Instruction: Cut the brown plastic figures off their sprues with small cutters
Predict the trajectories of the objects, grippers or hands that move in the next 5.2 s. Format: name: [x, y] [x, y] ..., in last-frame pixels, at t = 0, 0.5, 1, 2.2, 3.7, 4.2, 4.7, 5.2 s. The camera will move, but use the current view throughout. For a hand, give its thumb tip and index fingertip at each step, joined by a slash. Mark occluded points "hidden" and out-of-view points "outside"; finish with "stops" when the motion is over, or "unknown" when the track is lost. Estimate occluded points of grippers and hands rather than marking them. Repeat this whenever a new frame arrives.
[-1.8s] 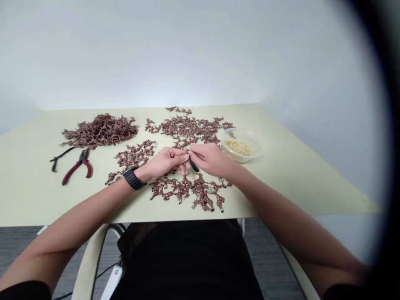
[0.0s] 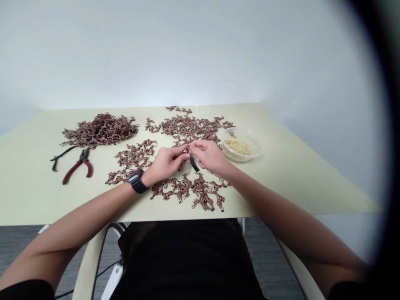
black-handled small cutters: [193, 162] [193, 162] [193, 162] [188, 142] [194, 145] [192, 150] [192, 155] [192, 157]
brown plastic figure: [186, 152] [187, 150] [186, 150] [178, 148] [180, 146] [176, 149] [175, 154] [173, 157]
left hand: [190, 156]/[192, 156] [190, 151]/[193, 155] [190, 154]/[193, 151] [188, 151]/[177, 162] [182, 149]/[184, 154] [179, 151]/[169, 156] [177, 156]/[182, 160] [174, 159]/[177, 166]
right hand: [190, 149]/[191, 154] [193, 148]/[193, 152] [190, 147]/[192, 153] [199, 136]/[198, 142] [192, 148]/[195, 146] [190, 155]/[192, 152] [190, 159]/[191, 156] [191, 161]/[192, 160]

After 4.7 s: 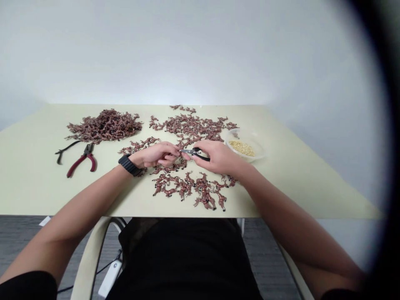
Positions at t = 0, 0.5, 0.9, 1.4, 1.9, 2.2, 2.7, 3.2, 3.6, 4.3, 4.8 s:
black-handled small cutters: [196, 153] [196, 155] [195, 157] [195, 158] [195, 157] [196, 147] [197, 143] [194, 141] [198, 143] [196, 142] [194, 142]
brown plastic figure: [178, 152] [177, 155] [176, 158] [176, 158] [176, 157] [179, 147] [182, 142] stops
left hand: [181, 154]/[186, 159] [177, 157]/[181, 164] [176, 160]/[181, 168] [177, 161]/[181, 170] [179, 158]/[181, 164] [182, 145]/[180, 152] [186, 146]/[191, 132] [180, 142]/[189, 132] [181, 141]/[188, 137] [187, 144]/[192, 131] [181, 143]/[189, 130]
right hand: [194, 157]/[194, 155] [194, 160]/[196, 159] [194, 163]/[196, 162] [194, 164]/[195, 163] [193, 161]/[196, 162] [195, 152]/[199, 154] [193, 146]/[199, 153] [197, 142]/[198, 149] [197, 148]/[196, 143] [193, 146]/[197, 152] [195, 142]/[195, 151]

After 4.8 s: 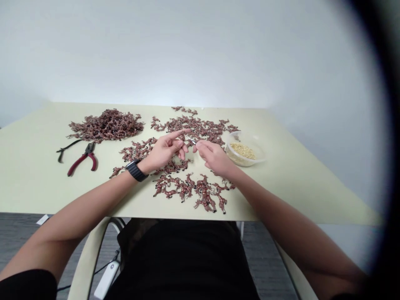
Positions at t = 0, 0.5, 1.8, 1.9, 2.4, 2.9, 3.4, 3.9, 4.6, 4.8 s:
left hand: [183, 144]/[190, 131] [185, 142]/[193, 138] [185, 144]/[193, 136] [185, 143]/[193, 135] [187, 146]/[189, 129] [182, 142]/[187, 131] [185, 143]/[192, 136] [186, 142]/[192, 133] [182, 142]/[188, 133] [183, 142]/[187, 140]

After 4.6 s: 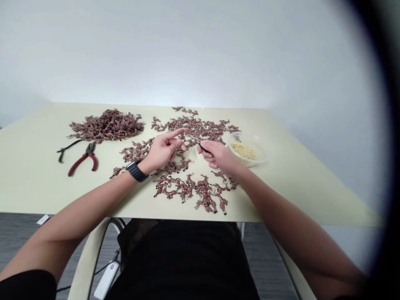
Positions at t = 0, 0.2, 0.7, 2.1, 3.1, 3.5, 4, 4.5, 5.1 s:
black-handled small cutters: [200, 145] [202, 143] [200, 145] [200, 144] [197, 145] [192, 146] [198, 141] [199, 145] [195, 152]
left hand: [182, 142]/[188, 133] [184, 142]/[187, 140] [184, 143]/[188, 141] [184, 142]/[188, 142] [188, 142]/[189, 134] [185, 147]/[185, 135] [185, 143]/[184, 134] [187, 144]/[189, 137] [178, 149]/[184, 139]
right hand: [201, 142]/[202, 153] [199, 147]/[202, 148] [198, 150]/[198, 146] [198, 149]/[198, 145] [195, 149]/[198, 151] [193, 147]/[197, 159] [198, 141]/[201, 152] [196, 149]/[197, 149] [193, 145]/[195, 159]

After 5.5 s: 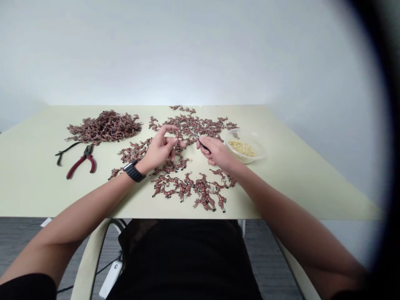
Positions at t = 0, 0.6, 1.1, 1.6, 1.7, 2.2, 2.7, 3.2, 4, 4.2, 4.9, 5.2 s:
black-handled small cutters: [200, 142] [198, 142] [197, 143] [196, 144] [196, 144] [193, 148] [198, 141] [200, 139] [195, 145] stops
left hand: [180, 140]/[179, 133] [185, 142]/[183, 142] [186, 142]/[184, 142] [186, 142]/[183, 140] [186, 142]/[183, 139] [181, 146]/[182, 140] [183, 141]/[182, 139] [181, 141]/[181, 138] [183, 146]/[180, 148] [183, 145]/[182, 148] [183, 142]/[184, 142] [185, 142]/[186, 130]
right hand: [200, 137]/[200, 149] [195, 146]/[199, 148] [195, 146]/[200, 149] [194, 148]/[198, 149] [193, 148]/[197, 151] [192, 143]/[195, 156] [195, 146]/[197, 145] [197, 143]/[198, 145] [193, 149]/[194, 151] [193, 150]/[193, 150] [194, 148]/[194, 149] [192, 146]/[195, 153]

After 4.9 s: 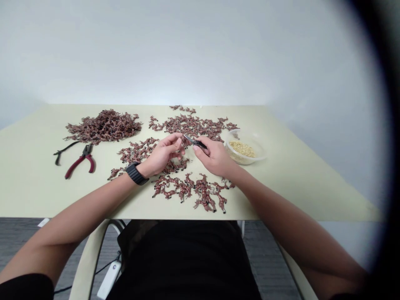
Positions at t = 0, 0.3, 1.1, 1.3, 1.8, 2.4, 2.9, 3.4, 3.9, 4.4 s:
left hand: [183, 142]/[185, 142] [186, 142]/[186, 130] [183, 139]/[183, 128] [183, 140]/[183, 128] [182, 139]/[186, 136] [183, 142]/[183, 127] [183, 140]/[182, 127] [182, 140]/[186, 130] [180, 150]/[185, 136] [185, 141]/[185, 129]
right hand: [195, 148]/[195, 150] [193, 146]/[196, 153] [194, 147]/[195, 149] [193, 148]/[194, 150] [194, 149]/[194, 149] [192, 145]/[194, 156] [197, 141]/[199, 149] [194, 148]/[194, 149] [193, 143]/[194, 159] [193, 148]/[194, 150]

